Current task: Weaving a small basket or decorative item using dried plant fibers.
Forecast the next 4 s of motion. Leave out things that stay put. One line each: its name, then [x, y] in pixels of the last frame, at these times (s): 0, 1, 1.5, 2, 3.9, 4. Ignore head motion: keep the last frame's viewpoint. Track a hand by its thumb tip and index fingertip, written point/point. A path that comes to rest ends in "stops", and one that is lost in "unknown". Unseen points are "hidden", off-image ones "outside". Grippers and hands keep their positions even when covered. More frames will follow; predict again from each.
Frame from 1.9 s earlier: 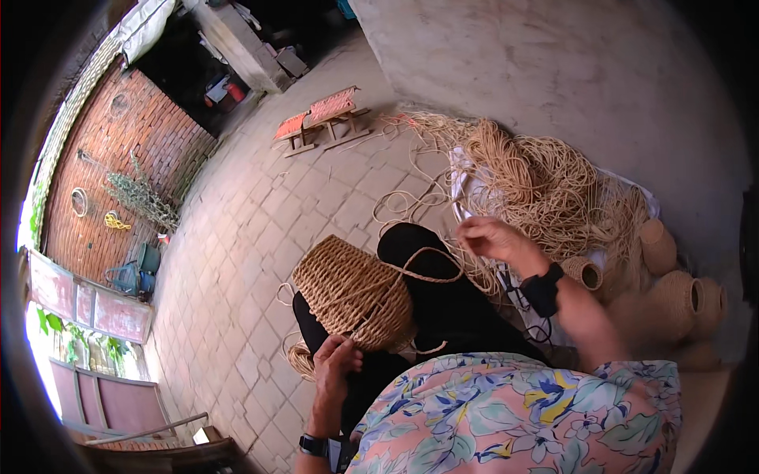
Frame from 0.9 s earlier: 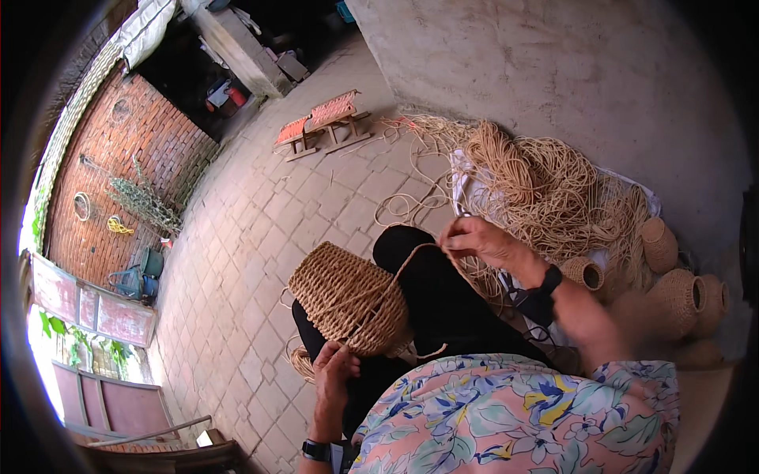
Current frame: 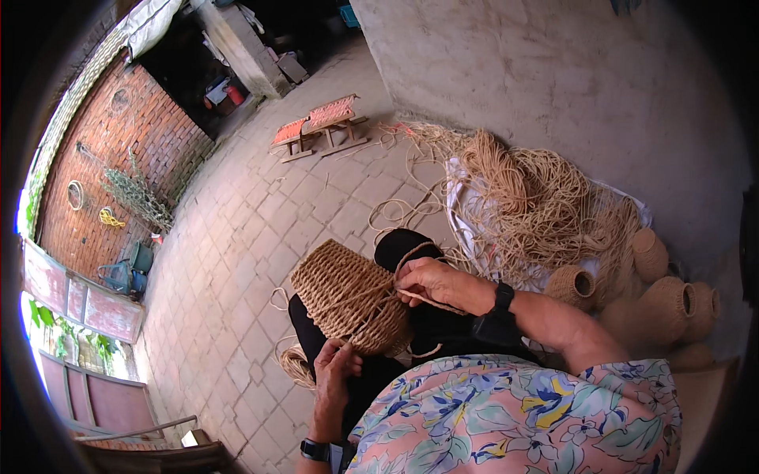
twisted fiber cord: [413, 294] [438, 263] [435, 283] [408, 287] [408, 259] [409, 259]
thin metal weaving hook: [361, 327] hidden hidden [338, 331] [377, 297] [377, 297]
left hand: [347, 344]/[349, 347] [333, 341]/[334, 343] [332, 342]/[332, 345] [330, 341]/[330, 341] [356, 316]/[357, 304] [358, 317]/[359, 305]
right hand: [396, 282]/[399, 282] [485, 238]/[490, 244] [475, 250]/[475, 247] [419, 283]/[428, 283] [394, 274]/[398, 284] [394, 274]/[398, 283]

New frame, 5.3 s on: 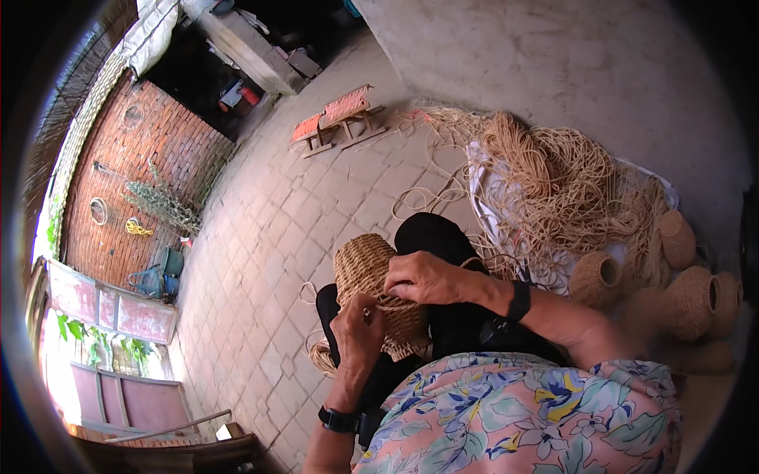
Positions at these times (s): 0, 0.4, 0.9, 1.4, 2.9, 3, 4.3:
twisted fiber cord: [397, 303] [393, 314] [394, 291] [404, 294] [392, 298] [395, 296] [395, 263]
thin metal weaving hook: hidden hidden [358, 304] [333, 317] [378, 305] [380, 302] [378, 297]
left hand: [374, 308]/[372, 304] [374, 310]/[373, 295] [338, 314]/[328, 303] [296, 308]/[300, 320] [375, 324]/[363, 312] [375, 326]/[363, 312] [370, 306]/[368, 302]
right hand: [393, 296]/[393, 291] [391, 299]/[390, 294] [409, 280]/[414, 276] [422, 289]/[408, 278] [396, 293]/[398, 288] [404, 296]/[407, 292] [397, 266]/[389, 274]

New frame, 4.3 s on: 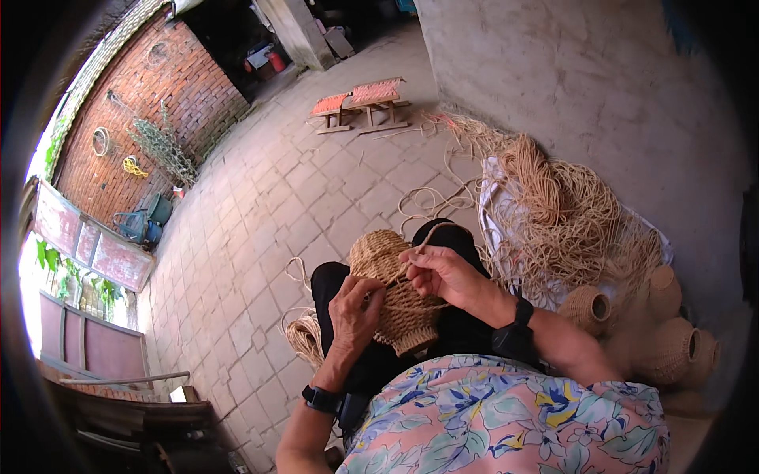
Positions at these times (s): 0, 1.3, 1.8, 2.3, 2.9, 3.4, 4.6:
twisted fiber cord: [415, 251] [423, 254] [423, 255] [417, 245] [405, 293] [437, 276] [442, 261]
left hand: [379, 290]/[379, 285] [387, 284]/[386, 279] [385, 278]/[384, 273] [390, 281]/[386, 265] [338, 266]/[323, 251] [397, 285]/[399, 279] [407, 302]/[401, 296]
right hand: [417, 254]/[407, 261] [413, 279]/[410, 280] [408, 277]/[404, 276] [405, 274]/[400, 274] [423, 264]/[415, 260] [456, 254]/[452, 252] [460, 248]/[452, 251]

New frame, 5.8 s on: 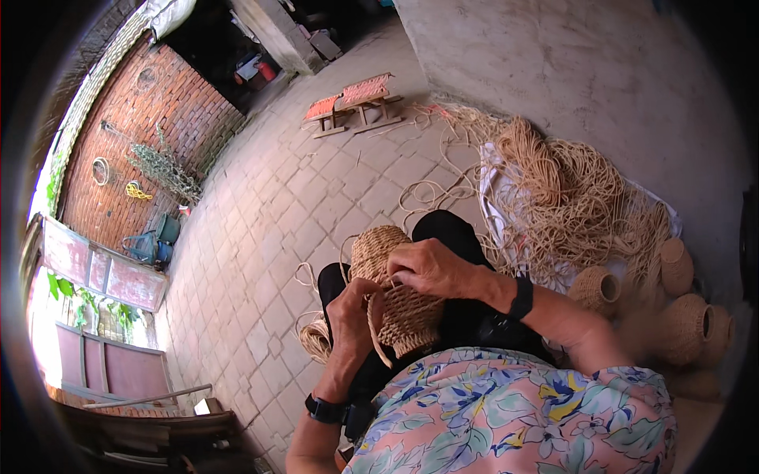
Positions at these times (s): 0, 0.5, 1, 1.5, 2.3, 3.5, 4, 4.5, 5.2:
twisted fiber cord: [375, 318] [368, 310] [352, 310] [346, 300] [394, 280] [428, 312] [433, 311] [424, 315] [453, 274]
thin metal weaving hook: hidden hidden hidden hidden [375, 294] [398, 290] [408, 286] [393, 292] [372, 299]
left hand: [379, 293]/[374, 287] [385, 292]/[386, 282] [378, 308]/[370, 285] [373, 302]/[362, 278] [366, 310]/[359, 296] [377, 299]/[376, 299] [391, 294]/[391, 293] [406, 302]/[404, 268] [347, 296]/[346, 286]
right hand: [398, 279]/[395, 273] [401, 281]/[402, 278] [392, 294]/[393, 290] [393, 284]/[393, 282] [411, 268]/[404, 267] [431, 287]/[429, 283] [430, 286]/[428, 282] [420, 285]/[419, 283] [487, 259]/[488, 256]

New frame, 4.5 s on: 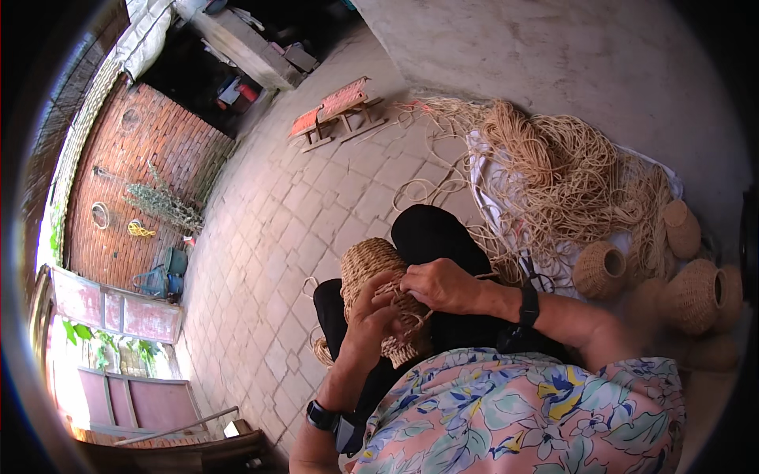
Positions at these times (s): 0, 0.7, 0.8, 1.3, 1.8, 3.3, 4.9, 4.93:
twisted fiber cord: [417, 320] [445, 274] [446, 273] [416, 323] [416, 324] [420, 322] [429, 321] [428, 322]
thin metal weaving hook: [384, 301] [366, 310] [373, 307] [384, 301] hidden hidden hidden hidden
left hand: [397, 310]/[392, 277] [341, 310]/[340, 300] [352, 305]/[353, 297] [373, 304]/[368, 298] [366, 315]/[363, 310] [388, 305]/[393, 299] [395, 297]/[393, 293] [392, 299]/[389, 295]
right hand: [410, 291]/[409, 289] [477, 255]/[478, 251] [479, 255]/[481, 252] [410, 285]/[407, 280] [399, 296]/[398, 294] [419, 298]/[419, 295] [423, 280]/[426, 274] [420, 281]/[423, 276]

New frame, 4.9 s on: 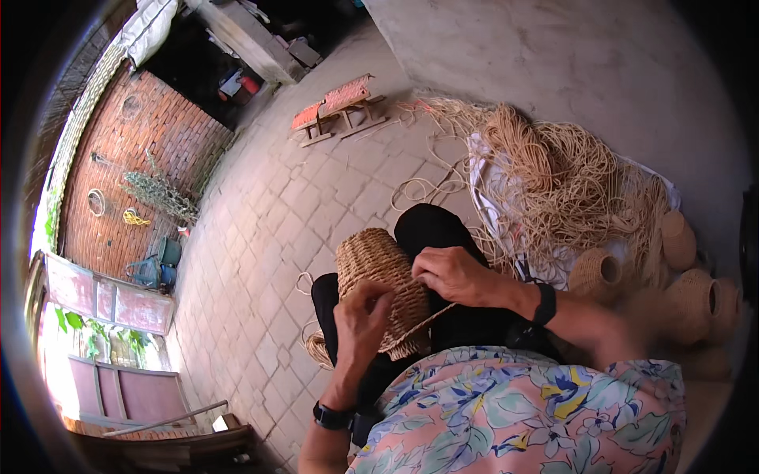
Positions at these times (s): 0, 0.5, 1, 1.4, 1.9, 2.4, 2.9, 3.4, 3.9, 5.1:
twisted fiber cord: [427, 320] [417, 327] [419, 326] [430, 321] [428, 320] [407, 330] [408, 329] [423, 324] [441, 314] [430, 346]
left hand: [392, 296]/[389, 292] [371, 312]/[370, 309] [372, 311]/[372, 307] [393, 301]/[397, 294] [409, 311]/[406, 274] [382, 315]/[370, 289] [358, 312]/[354, 302] [382, 308]/[380, 301] [347, 286]/[347, 280] [417, 343]/[421, 321]
right hand: [421, 279]/[424, 273] [405, 291]/[402, 289] [413, 295]/[406, 297] [421, 282]/[416, 282] [419, 293]/[415, 286] [390, 301]/[387, 291] [397, 297]/[397, 289] [415, 290]/[421, 284] [425, 259]/[421, 260] [447, 344]/[453, 339]

